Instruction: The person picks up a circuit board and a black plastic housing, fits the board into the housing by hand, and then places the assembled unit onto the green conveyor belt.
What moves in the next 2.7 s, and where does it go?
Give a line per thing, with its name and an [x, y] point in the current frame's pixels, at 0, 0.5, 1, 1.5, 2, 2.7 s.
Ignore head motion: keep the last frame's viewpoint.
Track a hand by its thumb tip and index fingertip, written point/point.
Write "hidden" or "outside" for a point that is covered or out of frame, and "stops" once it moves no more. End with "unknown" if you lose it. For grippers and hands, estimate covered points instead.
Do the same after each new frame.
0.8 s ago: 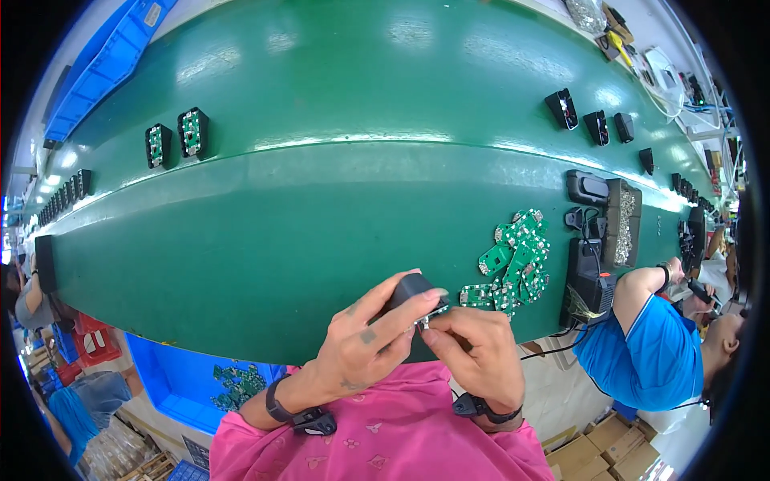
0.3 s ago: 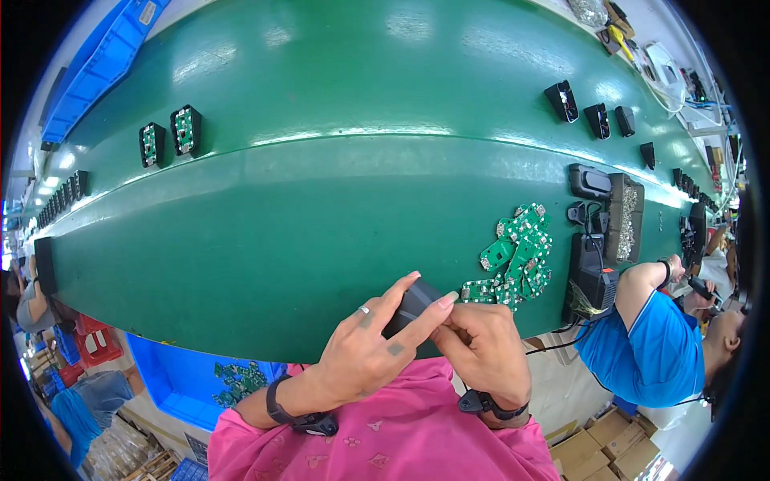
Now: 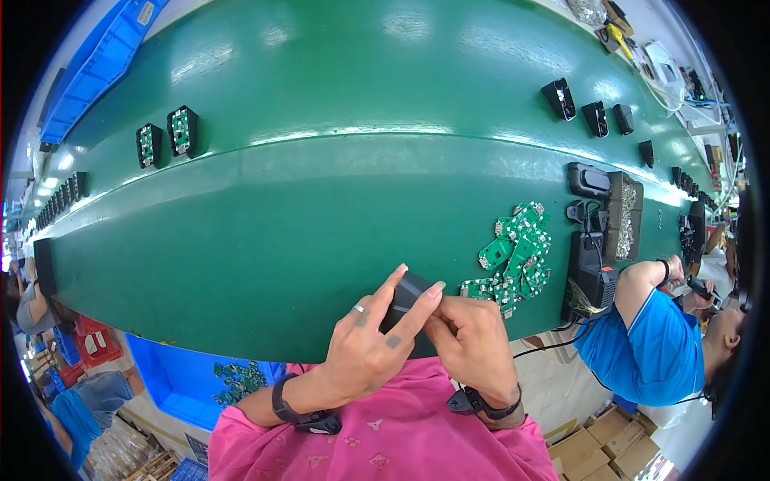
black plastic housing: [407, 301] [407, 283] [387, 288] [382, 276] [401, 272] [385, 262]
green circuit board: [423, 302] [417, 298] [408, 307] [389, 313] [386, 310] [398, 299]
left hand: [398, 319]/[436, 288] [397, 314]/[403, 257] [384, 321]/[392, 280] [383, 303]/[374, 272] [377, 302]/[383, 265] [374, 295]/[368, 253]
right hand: [428, 319]/[431, 320] [437, 299]/[438, 292] [412, 304]/[413, 321] [395, 322]/[401, 323] [401, 306]/[404, 308] [409, 294]/[406, 308]

